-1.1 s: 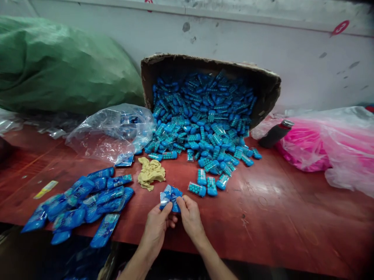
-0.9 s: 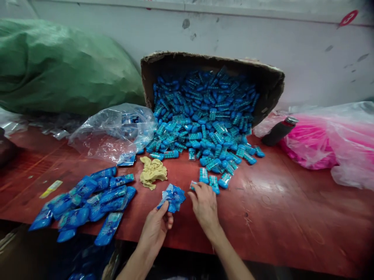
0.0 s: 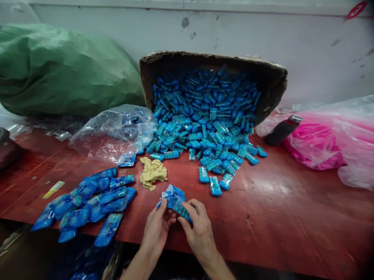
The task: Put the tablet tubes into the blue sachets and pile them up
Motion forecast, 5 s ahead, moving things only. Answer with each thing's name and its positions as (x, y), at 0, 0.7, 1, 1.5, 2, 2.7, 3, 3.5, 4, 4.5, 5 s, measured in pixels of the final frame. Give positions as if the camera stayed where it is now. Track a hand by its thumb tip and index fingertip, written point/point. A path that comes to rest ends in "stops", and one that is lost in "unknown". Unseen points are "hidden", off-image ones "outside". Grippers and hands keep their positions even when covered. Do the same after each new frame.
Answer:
blue printed sachet: (166, 201) (162, 204) (163, 205) (165, 207) (166, 208) (167, 210) (166, 209) (166, 208) (165, 208) (173, 209) (175, 215)
blue tablet tube: (182, 210) (182, 213) (184, 215) (186, 214) (187, 217) (185, 217) (183, 216) (183, 214) (176, 220) (178, 212) (179, 222)
left hand: (169, 200)/(169, 205) (164, 200)/(166, 204) (165, 202)/(168, 205) (166, 204)/(168, 207) (169, 205)/(170, 208) (168, 205)/(169, 206) (167, 204)/(169, 204) (166, 204)/(166, 203) (172, 206)/(175, 207) (178, 209)/(181, 208) (179, 216)/(186, 212)
right hand: (184, 216)/(181, 204) (182, 220)/(179, 206) (183, 222)/(179, 208) (185, 220)/(181, 206) (186, 221)/(185, 207) (185, 225)/(180, 215) (185, 224)/(178, 215) (183, 222)/(178, 212) (179, 225)/(175, 210) (182, 221)/(181, 213) (178, 247)/(181, 204)

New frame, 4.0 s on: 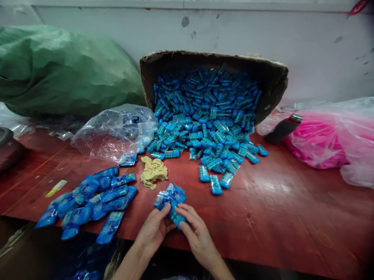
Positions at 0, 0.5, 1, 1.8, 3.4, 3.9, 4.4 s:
blue printed sachet: (165, 206) (173, 207) (176, 213) (119, 194) hidden hidden hidden
blue tablet tube: (176, 218) (179, 210) (179, 219) (119, 196) hidden hidden hidden
left hand: (173, 205)/(175, 205) (179, 207)/(181, 207) (180, 214)/(187, 210) (130, 201)/(129, 193) unknown
right hand: (180, 223)/(176, 208) (183, 219)/(182, 211) (178, 245)/(181, 202) (146, 235)/(150, 198) (123, 229)/(118, 213) (153, 168)/(151, 166) (215, 149)/(214, 143)

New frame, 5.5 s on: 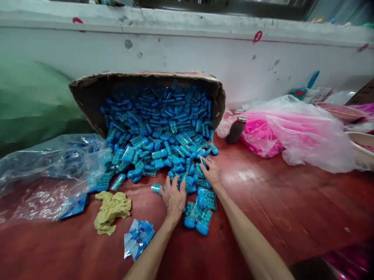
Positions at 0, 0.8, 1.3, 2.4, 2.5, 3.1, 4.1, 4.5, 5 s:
bunch of blue tablet tubes: (198, 191) (194, 203) (191, 198) stops
blue printed sachet: hidden hidden hidden (135, 237) (135, 237) (127, 258) (132, 245) (128, 252) (125, 256)
left hand: (183, 182)/(178, 177) (147, 248)/(151, 230) (126, 251)/(127, 231) (113, 268)/(117, 254) (114, 267)/(118, 254) (123, 257)/(129, 253) (132, 240)/(136, 240) (130, 249)/(131, 250) (125, 251)/(126, 259)
right hand: (201, 164)/(202, 158) (192, 229)/(189, 213) (153, 241)/(145, 227) (140, 240)/(137, 238) (141, 240)/(138, 238) (131, 255)/(131, 248) (138, 244)/(137, 253) (136, 246)/(141, 251) (156, 221)/(158, 212)

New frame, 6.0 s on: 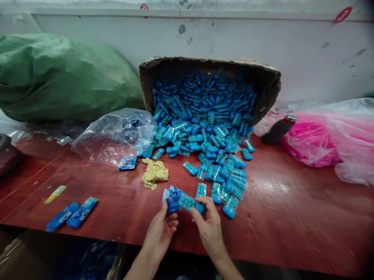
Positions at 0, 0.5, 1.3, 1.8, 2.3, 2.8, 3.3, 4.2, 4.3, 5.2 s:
blue printed sachet: (171, 203) (170, 204) (172, 207) (170, 203) (171, 204) (174, 208) stops
blue tablet tube: (192, 205) (189, 210) (185, 215) (190, 209) (189, 209) (178, 217) (178, 217) (179, 216) (179, 216) (178, 211)
left hand: (168, 202)/(172, 208) (167, 200)/(171, 206) (171, 202)/(174, 206) (172, 203)/(170, 202) (171, 202)/(171, 202) (176, 205)/(177, 206) (174, 203)/(177, 201) (178, 213)/(184, 207) (178, 213)/(184, 209) (181, 213)/(186, 213)
right hand: (194, 209)/(194, 202) (190, 215)/(190, 209) (187, 216)/(185, 209) (192, 214)/(191, 207) (191, 214)/(190, 207) (183, 224)/(176, 210) (180, 224)/(179, 211) (183, 224)/(182, 202) (185, 222)/(181, 204) (177, 224)/(176, 205)

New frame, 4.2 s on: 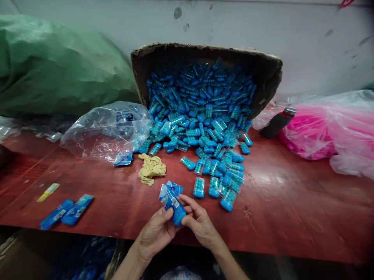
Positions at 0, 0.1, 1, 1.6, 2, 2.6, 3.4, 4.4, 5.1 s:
blue printed sachet: (172, 205) (173, 205) (171, 205) (97, 198) stops
blue tablet tube: (176, 211) (176, 211) (175, 207) (101, 197) stops
blue printed sachet: hidden hidden hidden (170, 192) (168, 194) (172, 197) (171, 201) (173, 205) (177, 204)
left hand: (175, 208)/(181, 202) (176, 209)/(182, 204) (178, 208)/(183, 208) (143, 206)/(146, 203) (169, 196)/(169, 195) (174, 196)/(174, 194) (172, 198)/(170, 204) (172, 202)/(174, 207) (176, 205)/(177, 215)
right hand: (180, 219)/(178, 197) (182, 217)/(178, 199) (175, 219)/(173, 200) (173, 191)/(172, 191) (176, 197)/(171, 196) (177, 196)/(176, 202) (191, 189)/(188, 190) (183, 204)/(177, 192) (184, 202)/(178, 194)

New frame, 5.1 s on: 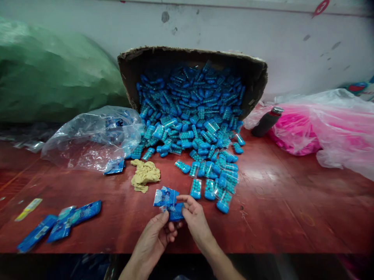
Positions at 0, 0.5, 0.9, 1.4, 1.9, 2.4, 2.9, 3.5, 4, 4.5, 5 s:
blue printed sachet: (172, 212) (165, 209) (167, 209) (167, 207) (166, 207) (165, 210) (164, 210) (165, 213) (169, 211) (168, 214) (168, 218)
blue tablet tube: (196, 188) (192, 188) (190, 197) (190, 206) (188, 209) (184, 215) (181, 216) (174, 220) (175, 213) (172, 219) (172, 224)
left hand: (172, 213)/(173, 223) (164, 209)/(164, 219) (165, 211)/(166, 217) (162, 207)/(167, 217) (161, 208)/(166, 215) (161, 209)/(165, 214) (160, 208)/(163, 209) (169, 210)/(173, 209) (175, 211)/(178, 209) (170, 209)/(173, 213) (171, 218)/(178, 220)
right hand: (179, 208)/(174, 200) (192, 198)/(187, 187) (192, 201)/(187, 190) (190, 215)/(188, 201) (191, 218)/(186, 205) (188, 225)/(179, 214) (184, 226)/(178, 213) (176, 231)/(175, 207) (180, 221)/(178, 207) (173, 230)/(175, 210) (171, 245)/(169, 211)

